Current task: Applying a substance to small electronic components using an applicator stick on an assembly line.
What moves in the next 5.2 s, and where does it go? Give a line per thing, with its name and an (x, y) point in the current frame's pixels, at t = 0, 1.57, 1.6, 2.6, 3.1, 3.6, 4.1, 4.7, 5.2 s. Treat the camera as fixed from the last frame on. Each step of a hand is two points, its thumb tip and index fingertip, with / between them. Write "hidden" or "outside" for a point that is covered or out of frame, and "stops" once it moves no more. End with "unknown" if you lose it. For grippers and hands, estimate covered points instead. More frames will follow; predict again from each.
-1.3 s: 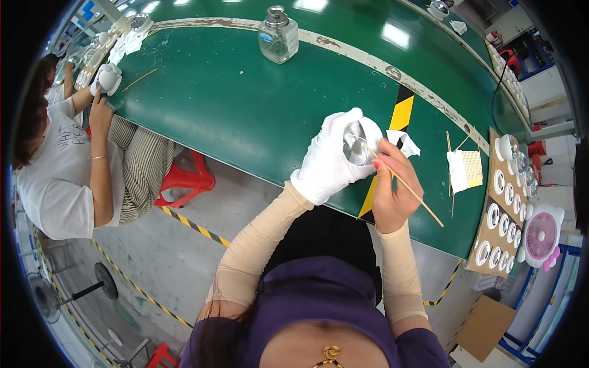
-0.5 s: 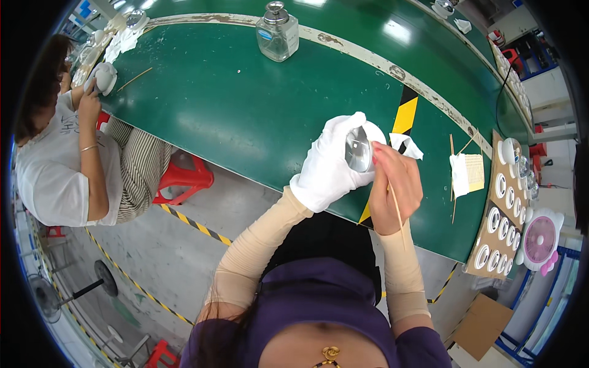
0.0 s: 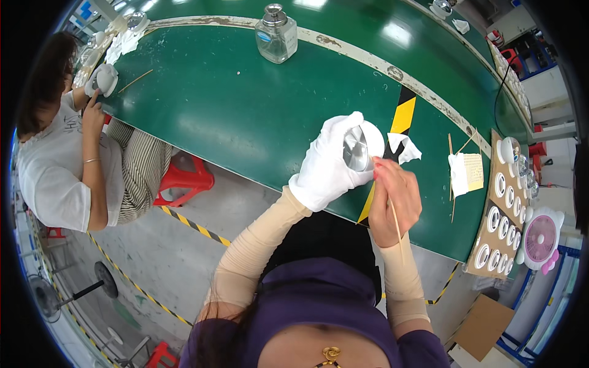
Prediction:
thin wooden applicator stick: (393, 212) (386, 202) (386, 203) (386, 215) (447, 174) (408, 131) outside outside outside
small white wiping cloth: (404, 147) (404, 147) (404, 147) (404, 147) (404, 147) (399, 144) (325, 18) (284, 15) (280, 12)
left hand: (371, 170)/(358, 116) (366, 171)/(358, 116) (366, 171)/(358, 116) (365, 165)/(355, 120) (370, 178)/(348, 112) (369, 162)/(340, 112) (361, 169)/(336, 116) (371, 166)/(349, 117) (369, 161)/(349, 114)
right hand: (377, 169)/(379, 163) (375, 163)/(375, 158) (376, 163)/(376, 158) (373, 176)/(377, 171) (423, 151)/(419, 133) (413, 143)/(415, 134) (331, 13)/(334, 17) (288, 14)/(297, 13) (288, 10)/(298, 7)

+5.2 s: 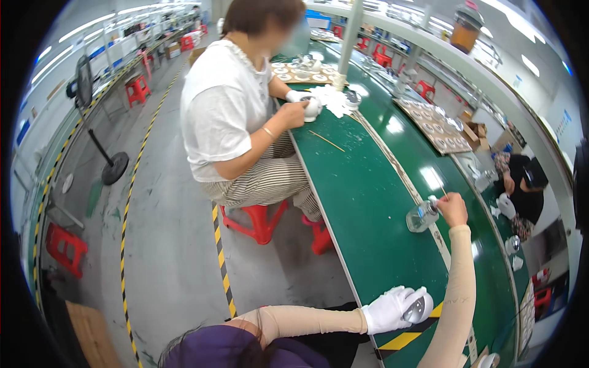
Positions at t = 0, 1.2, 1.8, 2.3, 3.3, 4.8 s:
thin wooden applicator stick: (444, 191) (445, 185) (432, 176) (442, 319) (437, 313) (438, 328)
small white wiping cloth: (433, 201) (439, 199) (431, 189) (422, 317) (416, 319) (418, 327)
right hand: (438, 203)/(443, 205) (443, 200)/(448, 203) (429, 195)/(433, 196) (424, 320)/(427, 319) (412, 318)/(427, 311) (415, 326)/(422, 325)

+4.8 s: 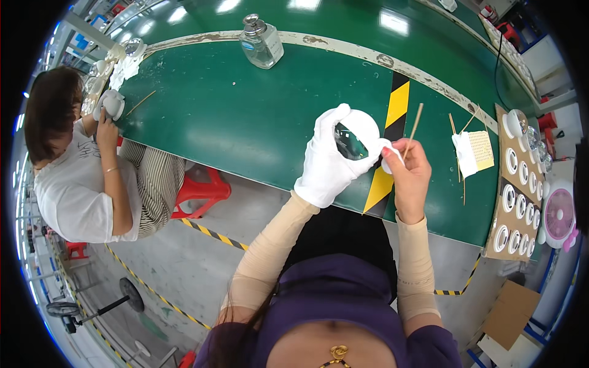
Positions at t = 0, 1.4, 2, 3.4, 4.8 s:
thin wooden applicator stick: (413, 133) (384, 137) (425, 138) (238, 7) (266, 10)
small white wiping cloth: (386, 153) (368, 166) (378, 143) (260, 4) (266, 18)
left hand: (372, 155)/(341, 107) (364, 150)/(340, 108) (369, 168)/(339, 104) (379, 160)/(356, 106) (378, 156)/(358, 102)
right hand: (382, 154)/(389, 146) (368, 154)/(372, 152) (397, 143)/(396, 134) (261, 12)/(269, 11) (265, 14)/(274, 12)

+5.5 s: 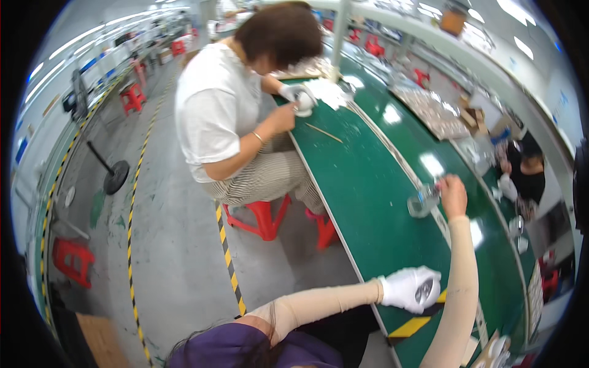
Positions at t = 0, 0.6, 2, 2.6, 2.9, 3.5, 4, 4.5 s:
thin wooden applicator stick: (434, 235) (421, 303) (405, 308) (412, 300) (420, 291) (413, 300) (415, 287) (405, 295)
small white wiping cloth: (440, 185) (420, 288) (411, 299) (412, 293) (420, 284) (412, 301) (419, 286) (409, 295)
left hand: (421, 310)/(437, 274) (415, 304)/(432, 268) (414, 303)/(431, 267) (411, 300)/(431, 266) (411, 300)/(427, 265) stops
right hand: (441, 181)/(443, 184) (420, 292)/(424, 290) (414, 299)/(417, 299) (416, 294)/(419, 294) (419, 288)/(421, 290) (412, 298)/(417, 299) (416, 292)/(420, 293) (412, 293)/(416, 296)

